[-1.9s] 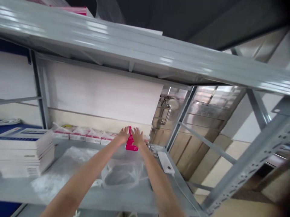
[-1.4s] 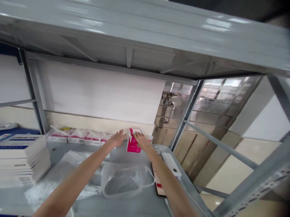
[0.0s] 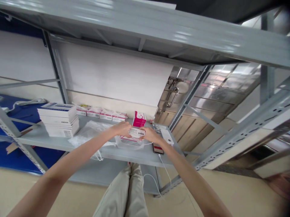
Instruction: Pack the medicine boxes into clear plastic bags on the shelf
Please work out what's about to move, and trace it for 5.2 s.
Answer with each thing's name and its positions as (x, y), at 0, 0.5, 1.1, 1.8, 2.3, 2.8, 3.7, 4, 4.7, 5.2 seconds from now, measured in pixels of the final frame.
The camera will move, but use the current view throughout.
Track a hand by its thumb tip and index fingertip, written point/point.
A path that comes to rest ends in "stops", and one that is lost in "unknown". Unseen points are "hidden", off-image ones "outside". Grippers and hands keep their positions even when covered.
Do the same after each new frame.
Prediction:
pink and white medicine boxes: (135, 134) (131, 135) (130, 134) (130, 146) (131, 149) (131, 149) (130, 149) (130, 149) (130, 145) (134, 143)
clear plastic bag: (130, 142) (130, 142) (127, 137) (131, 140) (131, 146) (130, 146) (129, 146) (129, 146) (127, 146) (129, 145)
left hand: (130, 137)/(129, 132) (124, 137)/(128, 133) (118, 131)/(121, 123) (126, 123)/(125, 126) (136, 130)/(136, 132) (129, 133)/(130, 135) (133, 136)/(135, 139) (130, 134)/(133, 137) (116, 138)/(120, 137) (133, 147)/(135, 140)
right hand: (140, 139)/(137, 131) (134, 139)/(134, 134) (138, 139)/(134, 134) (145, 127)/(142, 124) (131, 138)/(133, 138) (134, 133)/(132, 140) (136, 140)/(131, 138) (137, 139)/(131, 137) (148, 142)/(148, 140) (165, 140)/(177, 139)

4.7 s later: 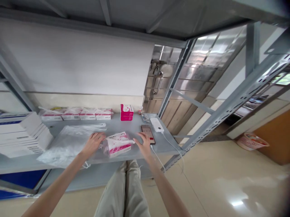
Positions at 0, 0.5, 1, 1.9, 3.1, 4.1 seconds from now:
pink and white medicine boxes: (119, 144) (123, 140) (126, 139) (125, 140) (119, 145) (116, 144)
clear plastic bag: (116, 145) (122, 139) (125, 138) (124, 140) (117, 146) (114, 144)
clear plastic bag: hidden hidden hidden hidden (58, 160) (58, 185)
left hand: (102, 140)/(106, 138) (123, 146)/(123, 137) (121, 145)/(124, 138) (121, 145)/(123, 138) (102, 144)/(104, 145) (65, 163)/(55, 160)
right hand: (137, 137)/(138, 134) (156, 130)/(167, 126) (157, 130)/(165, 127) (158, 130)/(165, 128) (134, 138)/(132, 139) (120, 152)/(114, 134)

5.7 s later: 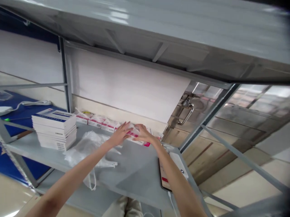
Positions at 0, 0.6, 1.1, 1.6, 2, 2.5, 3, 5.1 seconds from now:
pink and white medicine boxes: (135, 135) (125, 127) stops
clear plastic bag: (134, 133) (125, 126) (125, 123) stops
clear plastic bag: (88, 154) (88, 154) (87, 155) (93, 160) (113, 160) (135, 166) (131, 163) (122, 170)
left hand: (130, 136)/(133, 129) (120, 130)/(122, 123) (76, 189)/(81, 190) (74, 174)/(79, 169) (93, 180)/(100, 168) (123, 178)/(131, 173) (119, 176)/(127, 174) (130, 172)/(133, 160)
right hand: (134, 140)/(134, 127) (124, 131)/(125, 121) (94, 171)/(93, 165) (100, 158)/(100, 158) (127, 159)/(122, 156) (140, 177)/(135, 167) (140, 177)/(135, 165) (164, 186)/(181, 185)

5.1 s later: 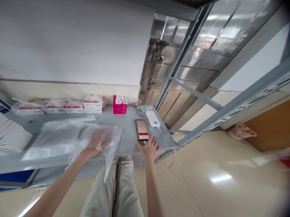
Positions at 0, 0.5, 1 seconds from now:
smartphone: (142, 129) (144, 145) (142, 154)
left hand: (108, 143)/(109, 132) (105, 136)/(103, 127) (104, 135)/(105, 131)
right hand: (139, 141)/(153, 134) (144, 156)/(150, 152) (140, 165)/(149, 164)

